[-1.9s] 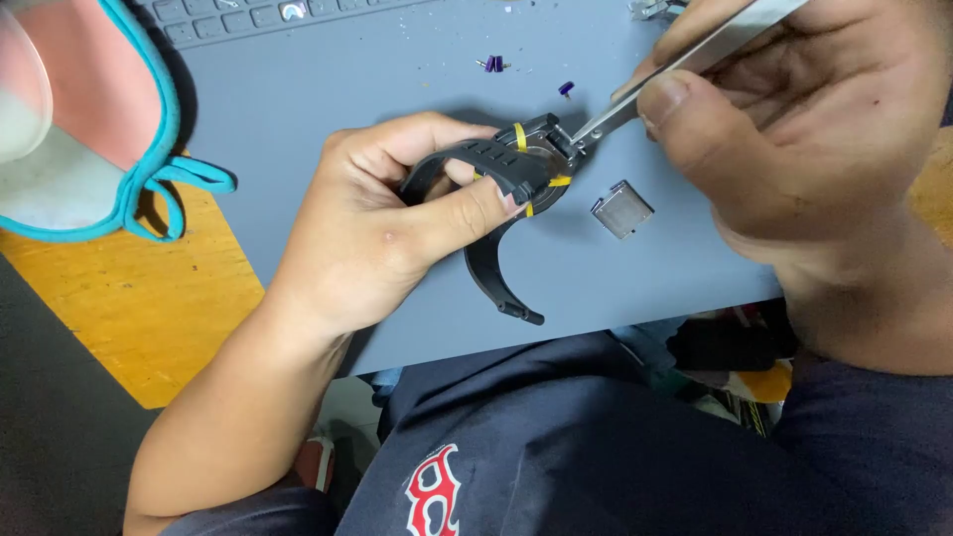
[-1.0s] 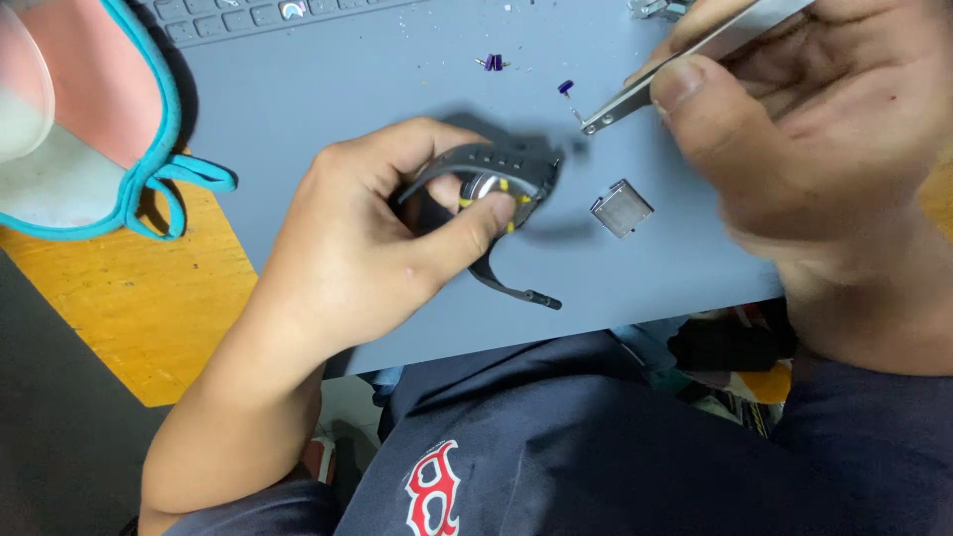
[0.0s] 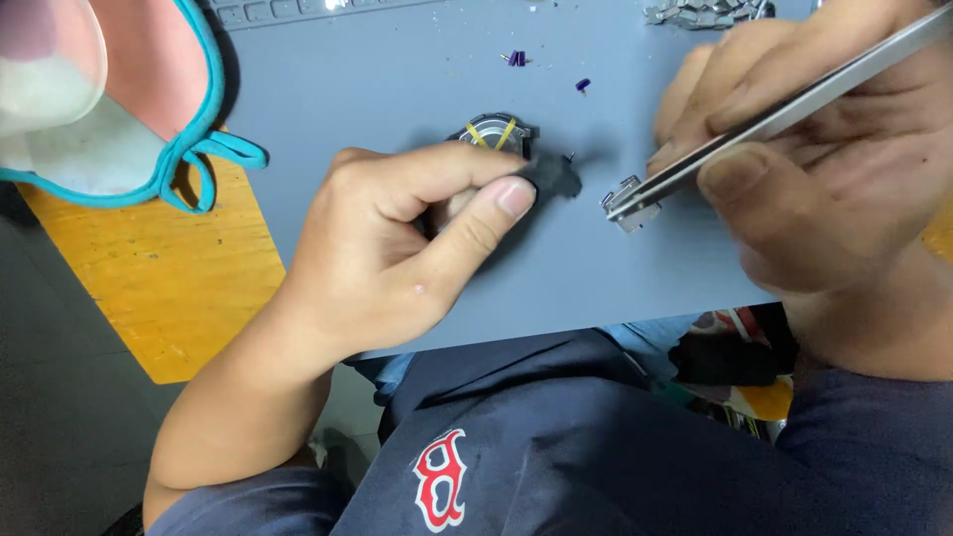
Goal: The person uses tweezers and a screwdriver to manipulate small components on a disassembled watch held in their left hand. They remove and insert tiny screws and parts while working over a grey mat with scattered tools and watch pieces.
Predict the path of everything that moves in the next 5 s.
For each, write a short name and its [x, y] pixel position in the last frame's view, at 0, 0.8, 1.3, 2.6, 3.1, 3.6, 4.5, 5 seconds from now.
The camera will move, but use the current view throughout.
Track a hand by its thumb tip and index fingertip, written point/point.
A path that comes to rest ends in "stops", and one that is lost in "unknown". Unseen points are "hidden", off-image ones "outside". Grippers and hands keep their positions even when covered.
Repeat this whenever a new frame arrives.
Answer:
black watch case with yellow bands and one attached strap: [493, 140] [493, 140] [493, 140] [493, 140] [493, 140] [491, 178] [515, 178] [499, 181]
black perforated watch strap: [539, 180] [543, 183] [534, 196] [545, 276] [679, 190] [672, 193] [599, 179] [633, 217]
metal tweezers: [782, 116] [702, 104] [750, 94] hidden [700, 117] stops
left hand: [519, 192]/[523, 199] [524, 193]/[482, 244] [515, 208]/[478, 256] [545, 221]/[572, 216] [510, 217]/[437, 254] [502, 175]/[441, 140] [459, 160]/[515, 67] [451, 192]/[501, 70]
right hand: [714, 148]/[742, 105] [651, 121]/[661, 121] [740, 103]/[698, 87] [593, 243]/[605, 130] [659, 73]/[634, 49] [641, 88]/[660, 55] [610, 156]/[625, 144] [605, 173]/[612, 172]

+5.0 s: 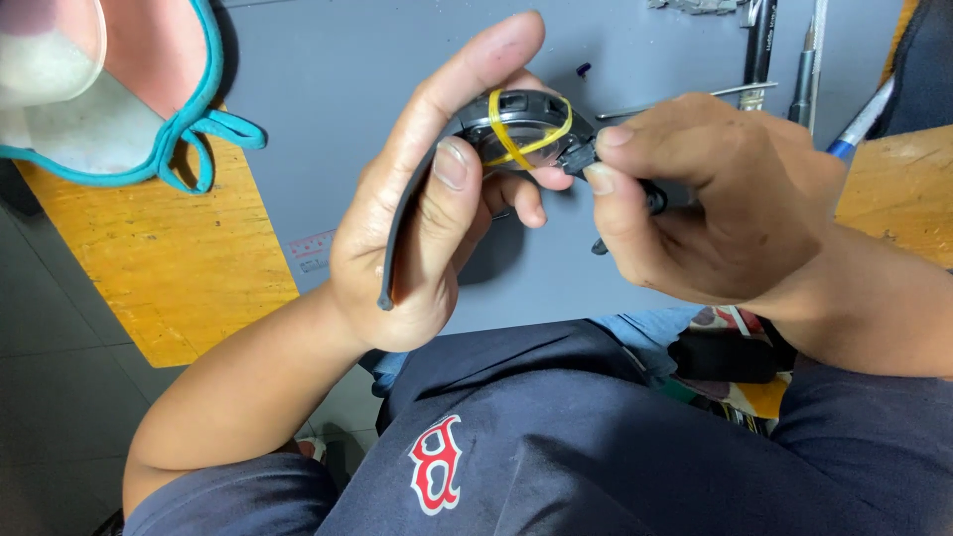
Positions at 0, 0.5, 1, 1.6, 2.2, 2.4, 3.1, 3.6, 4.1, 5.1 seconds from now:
black watch case with yellow bands and one attached strap: [517, 130] [520, 122] [531, 117] [512, 116] [503, 121] [508, 122] [507, 151] [509, 157] [508, 157] [500, 156]
black perforated watch strap: [643, 195] [647, 195] [646, 183] [622, 184] [615, 187] [620, 192] [631, 177] [639, 182] [634, 175] [620, 230]
left hand: [462, 156]/[513, 39] [461, 123]/[508, 26] [476, 152]/[500, 41] [468, 142]/[494, 57] [461, 135]/[499, 56] [469, 130]/[507, 58] [546, 176]/[522, 100] [539, 164]/[530, 107] [549, 167]/[538, 107] [546, 159]/[516, 116]
right hand: [615, 150]/[623, 148] [610, 150]/[627, 141] [614, 126]/[606, 124] [593, 126]/[583, 127] [579, 133]/[578, 137] [579, 137]/[578, 141] [566, 129]/[585, 138] [579, 135]/[599, 144] [574, 133]/[578, 141] [941, 26]/outside

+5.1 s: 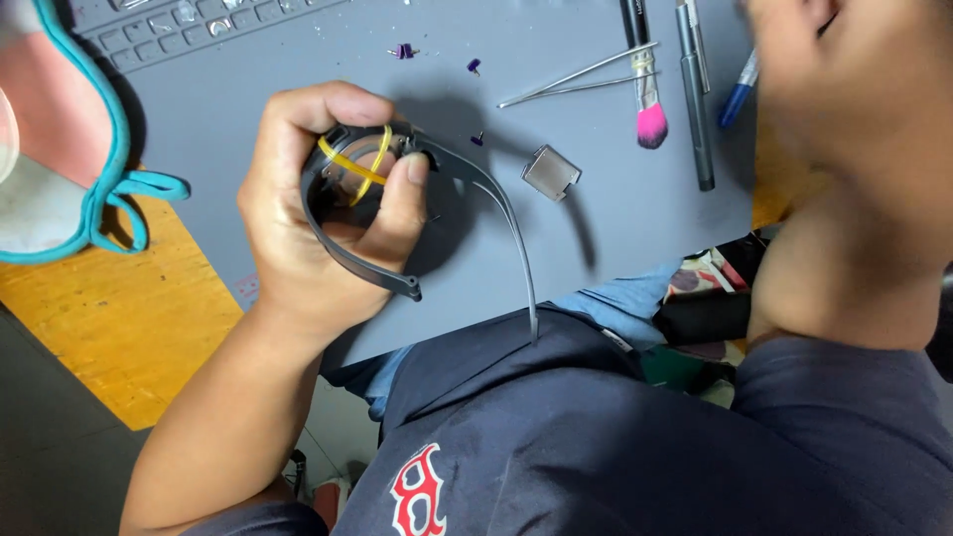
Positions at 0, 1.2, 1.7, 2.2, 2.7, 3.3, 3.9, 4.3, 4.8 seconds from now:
black watch case with yellow bands and one attached strap: [357, 161] [416, 191] [399, 184] [404, 189] [408, 188] [413, 193] [401, 193] [403, 200] [390, 205]
black perforated watch strap: [503, 208] [539, 247] [515, 289] [511, 290] [500, 289] [518, 258] [536, 228] [540, 238] [528, 252]
metal tweezers: [581, 79] [670, 264] [539, 246] [545, 264] [540, 255] [553, 236] [683, 33] stops
grey precision screwdriver: [695, 101] [695, 101] [695, 101] [695, 101] [695, 101] [695, 101] [695, 101] [737, 86] [743, 104]
left hand: [418, 156]/[373, 122] [456, 194]/[432, 148] [444, 192]/[419, 142] [451, 196]/[421, 147] [453, 193]/[424, 148] [453, 192]/[432, 154] [451, 180]/[418, 153] [457, 189]/[422, 158] [447, 203]/[412, 161]
right hand: outside/[848, 46] [554, 251]/[601, 228] [473, 204]/[504, 217] [486, 237]/[504, 231] [476, 218]/[495, 220] [487, 205]/[505, 217] [771, 38]/[787, 72] [742, 115]/[776, 53] [675, 95]/[669, 80]

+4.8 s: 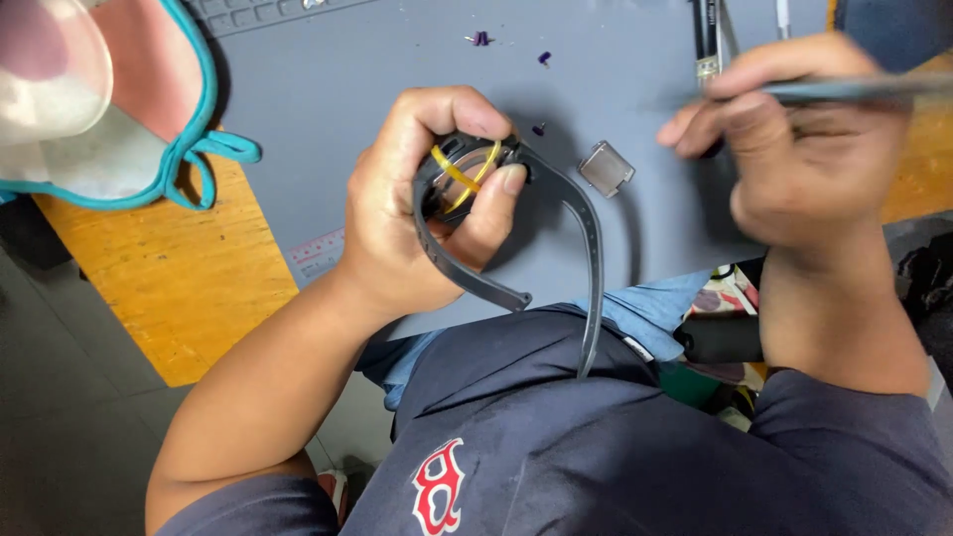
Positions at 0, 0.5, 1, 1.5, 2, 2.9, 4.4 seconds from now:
black watch case with yellow bands and one attached strap: [463, 171] [454, 150] [452, 147] [453, 149] [456, 150] [468, 159] [459, 156]
black perforated watch strap: [588, 226] [554, 152] [535, 117] [545, 114] [548, 114] [547, 128] hidden
grey precision screwdriver: [819, 91] [703, 246] [602, 187] [589, 195] [578, 197] [603, 206] [591, 188]
left hand: [515, 174]/[489, 131] [493, 143]/[467, 105] [498, 143]/[472, 106] [499, 146]/[473, 108] [498, 150]/[476, 110] [510, 161]/[489, 123] [499, 155]/[484, 120]
right hand: [739, 91]/[730, 81] [619, 263]/[596, 245] [543, 179]/[548, 161] [540, 183]/[543, 164] [540, 173]/[540, 169] [551, 194]/[554, 189] [537, 193]/[535, 171]

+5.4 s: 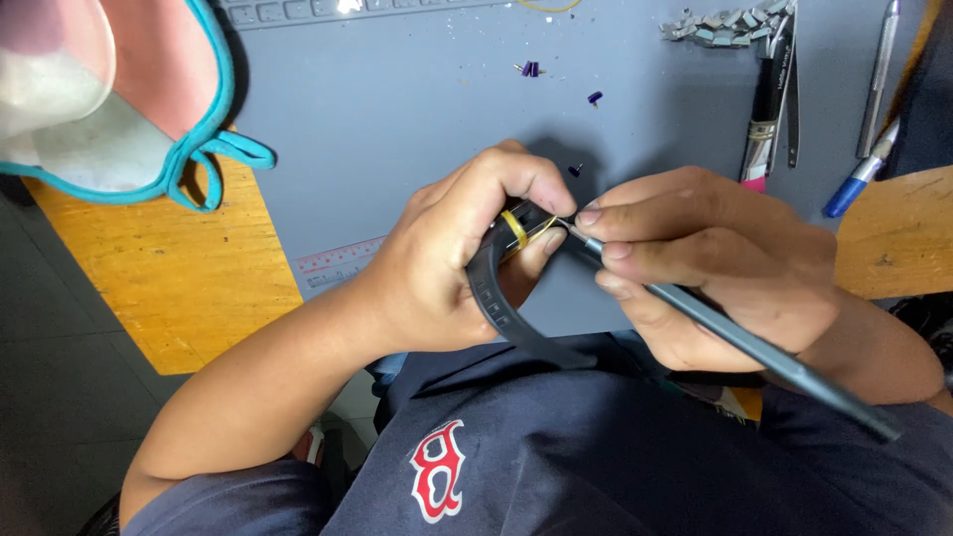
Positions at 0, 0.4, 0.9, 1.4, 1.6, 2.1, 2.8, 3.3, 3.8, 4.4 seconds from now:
black watch case with yellow bands and one attached strap: [521, 228] [507, 222] [514, 215] [539, 170] [537, 164] [536, 177] [523, 167] [523, 165] [532, 154] [519, 169]
black perforated watch strap: [587, 246] [601, 220] [636, 229] [638, 207] [638, 195] [624, 202] [635, 194] [654, 183] stops
grey precision screwdriver: [730, 331] [731, 283] [663, 254] [669, 239] [672, 226] [663, 230] [660, 207] [705, 237] [696, 217] [678, 201]
left hand: [557, 232]/[556, 207] [553, 226]/[548, 190] [560, 220]/[548, 187] [549, 193]/[575, 128] [549, 188]/[563, 115] [549, 196]/[558, 140] [532, 187]/[549, 127] [529, 181]/[542, 122] [545, 192]/[547, 92] [546, 186]/[555, 130]
right hand: [600, 263]/[606, 266] [607, 265]/[583, 195] [584, 221]/[596, 204] [597, 191]/[607, 187] [602, 179]/[615, 181] [595, 187]/[601, 179] [609, 178]/[593, 159] [609, 171]/[628, 152] [621, 172]/[637, 152] [613, 166]/[623, 160]

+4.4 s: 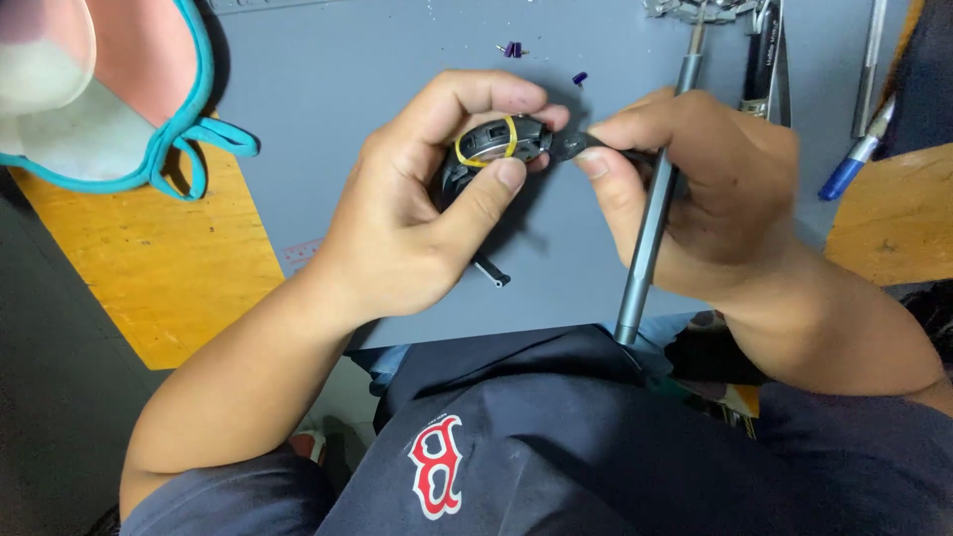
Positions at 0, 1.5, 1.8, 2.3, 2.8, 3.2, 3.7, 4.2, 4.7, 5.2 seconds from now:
black watch case with yellow bands and one attached strap: [496, 144] [482, 161] [494, 193] [523, 195] [495, 177] [511, 182] [522, 193] [517, 183] [506, 172] [508, 173]
black perforated watch strap: [633, 156] [591, 151] [574, 177] [580, 175] [630, 156] [617, 177] [615, 184] [588, 167] [610, 170] [567, 182]
grey precision screwdriver: [661, 179] [642, 194] [683, 199] [689, 207] [674, 195] [683, 219] [676, 221] [703, 203] [642, 197] [654, 210]
left hand: [523, 162]/[531, 104] [501, 175]/[520, 129] [530, 182]/[561, 149] [553, 183]/[564, 151] [515, 199]/[515, 119] [521, 181]/[554, 155] [535, 191]/[560, 178] [532, 167]/[565, 163] [524, 168]/[553, 140] [525, 180]/[549, 140]
right hand: [595, 145]/[605, 139] [571, 139]/[579, 145] [582, 152]/[584, 153] [585, 159]/[589, 171] [592, 149]/[606, 143] [573, 176]/[597, 190] [578, 193]/[606, 212] [586, 164]/[619, 170] [581, 170]/[582, 139] [580, 188]/[581, 201]

